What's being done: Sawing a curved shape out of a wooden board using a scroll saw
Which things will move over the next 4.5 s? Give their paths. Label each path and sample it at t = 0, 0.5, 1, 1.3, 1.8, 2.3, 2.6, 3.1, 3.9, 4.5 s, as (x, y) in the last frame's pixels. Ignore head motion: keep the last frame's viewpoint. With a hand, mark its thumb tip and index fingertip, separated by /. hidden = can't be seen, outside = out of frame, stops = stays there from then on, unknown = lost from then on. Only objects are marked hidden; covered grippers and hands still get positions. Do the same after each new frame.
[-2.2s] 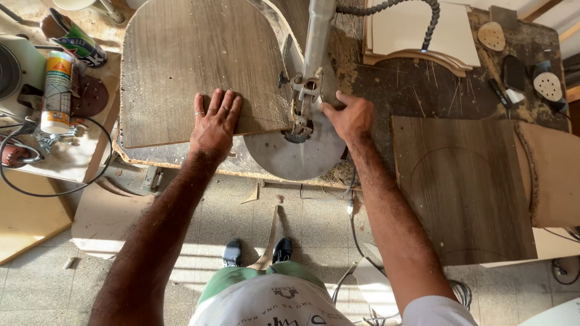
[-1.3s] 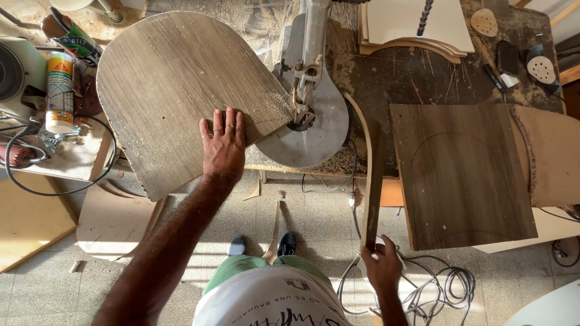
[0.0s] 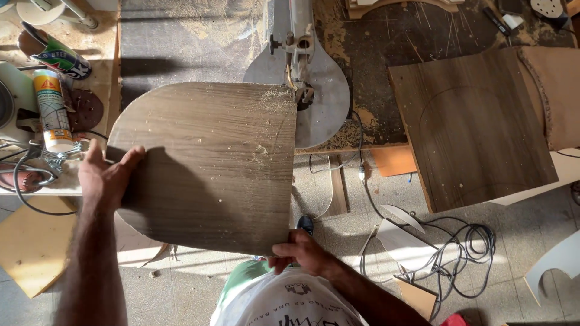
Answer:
wood-grain board with rounded end: (208, 168) (251, 191) (273, 195) (284, 195) stops
left hand: (143, 146)/(114, 157) (182, 215)/(180, 208) (211, 234)/(199, 232) (226, 241)/(216, 239) (230, 241)/(222, 239) (230, 239)/(222, 239) (227, 237)/(219, 237) stops
right hand: (273, 250)/(269, 253) (343, 228)/(335, 223) (364, 201)/(368, 186) (373, 193)/(378, 179) (376, 189)/(381, 175) stops

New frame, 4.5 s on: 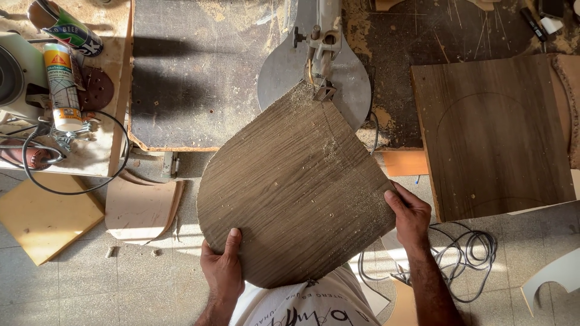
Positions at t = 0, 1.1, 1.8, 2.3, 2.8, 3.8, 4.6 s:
wood-grain board with rounded end: (295, 191) (295, 191) (299, 193) (299, 186) (305, 196) (298, 190) (284, 184)
right hand: (388, 194)/(395, 181) (389, 191)/(396, 178) (392, 187)/(399, 175) (395, 188)/(401, 178) (399, 181)/(404, 170) (394, 182)/(399, 171) (382, 190)/(388, 179)

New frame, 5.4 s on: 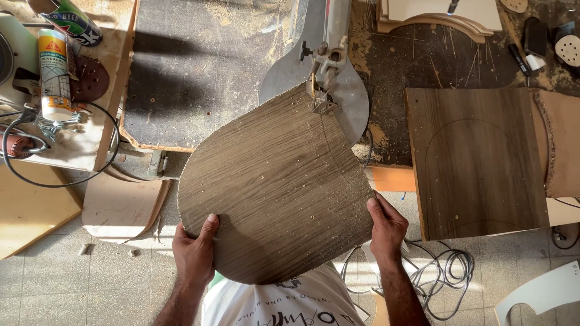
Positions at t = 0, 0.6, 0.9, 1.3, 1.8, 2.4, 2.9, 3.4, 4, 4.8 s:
wood-grain board with rounded end: (276, 188) (274, 186) (274, 185) (278, 185) (279, 184) (272, 180) (274, 179) (274, 178) (283, 177) (285, 178)
left hand: (213, 217)/(205, 216) (209, 212)/(202, 209) (209, 211)/(202, 211) (214, 215)/(207, 218) (216, 214)/(209, 215) (216, 196)/(204, 205) (215, 197)/(203, 205) (216, 195)/(204, 203) (222, 213)/(212, 213) (227, 206)/(215, 209)
right hand: (370, 202)/(377, 192) (368, 202)/(375, 193) (368, 201)/(375, 192) (371, 197)/(378, 188) (373, 195)/(380, 187) (368, 196)/(375, 190) (368, 195)/(375, 189) (368, 193)/(375, 187) (377, 185)/(383, 177) (378, 185)/(382, 181)

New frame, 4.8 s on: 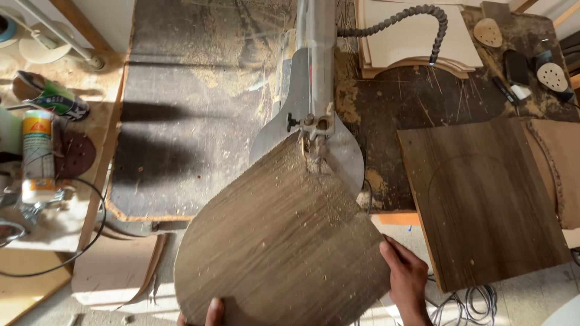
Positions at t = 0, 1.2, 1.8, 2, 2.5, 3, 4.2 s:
wood-grain board with rounded end: (283, 243) (278, 239) (270, 238) (268, 236) (267, 233) (267, 231) (264, 225)
left hand: (222, 283)/(210, 284) (212, 286)/(202, 287) (205, 265)/(194, 275) (206, 260)/(194, 269) (204, 258)/(193, 267) (203, 255)/(192, 264) (201, 245)/(189, 253)
right hand: (384, 244)/(387, 236) (382, 240)/(385, 231) (375, 242)/(379, 235) (373, 242)/(377, 235) (372, 240)/(376, 235) (371, 238)/(375, 232) (370, 234)/(370, 233)

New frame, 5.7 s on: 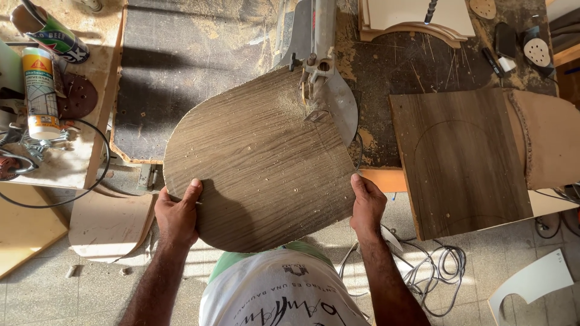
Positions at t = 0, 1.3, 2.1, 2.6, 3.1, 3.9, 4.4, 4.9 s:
wood-grain board with rounded end: (261, 161) (264, 166) (266, 159) (258, 150) (254, 146) (254, 141) stops
left hand: (200, 174)/(190, 183) (273, 230)/(283, 204) (270, 225)/(282, 200) (260, 219)/(276, 193) (252, 215)/(271, 189) (252, 211)/(270, 186) stops
right hand: (354, 174)/(354, 175) (357, 183)/(358, 176) (364, 207)/(367, 191) (352, 210)/(357, 194) (348, 213)/(354, 196) (349, 209)/(355, 192) (350, 205)/(355, 189) (349, 203)/(355, 187)

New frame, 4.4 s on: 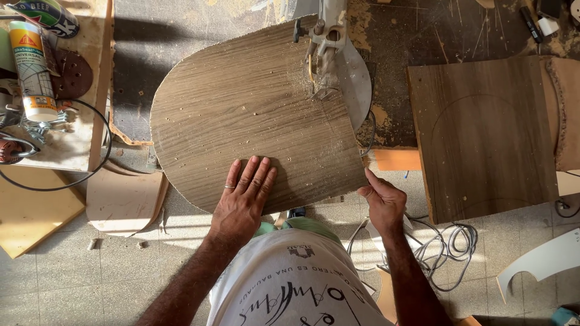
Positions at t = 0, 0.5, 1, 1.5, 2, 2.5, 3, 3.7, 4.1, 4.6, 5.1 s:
wood-grain board with rounded end: (259, 119) (260, 118) (259, 115) (260, 114) (260, 112) (259, 110) (260, 108) (259, 104) (255, 101) (251, 98) (247, 94)
left hand: (257, 197)/(275, 169) (259, 195)/(277, 167) (260, 192)/(276, 166) (258, 191)/(275, 163) (258, 190)/(276, 161) (257, 190)/(276, 159) (258, 188)/(277, 158) (253, 189)/(275, 153) (247, 189)/(271, 150) (240, 181)/(267, 143) (231, 171)/(261, 134)
right hand: (360, 189)/(367, 172) (359, 187)/(366, 169) (357, 185)/(365, 167) (357, 184)/(365, 165) (359, 181)/(367, 162) (359, 178)/(367, 160) (359, 176)/(367, 158) (357, 173)/(365, 155) (354, 173)/(362, 155) (349, 173)/(358, 156) (344, 172)/(352, 155)

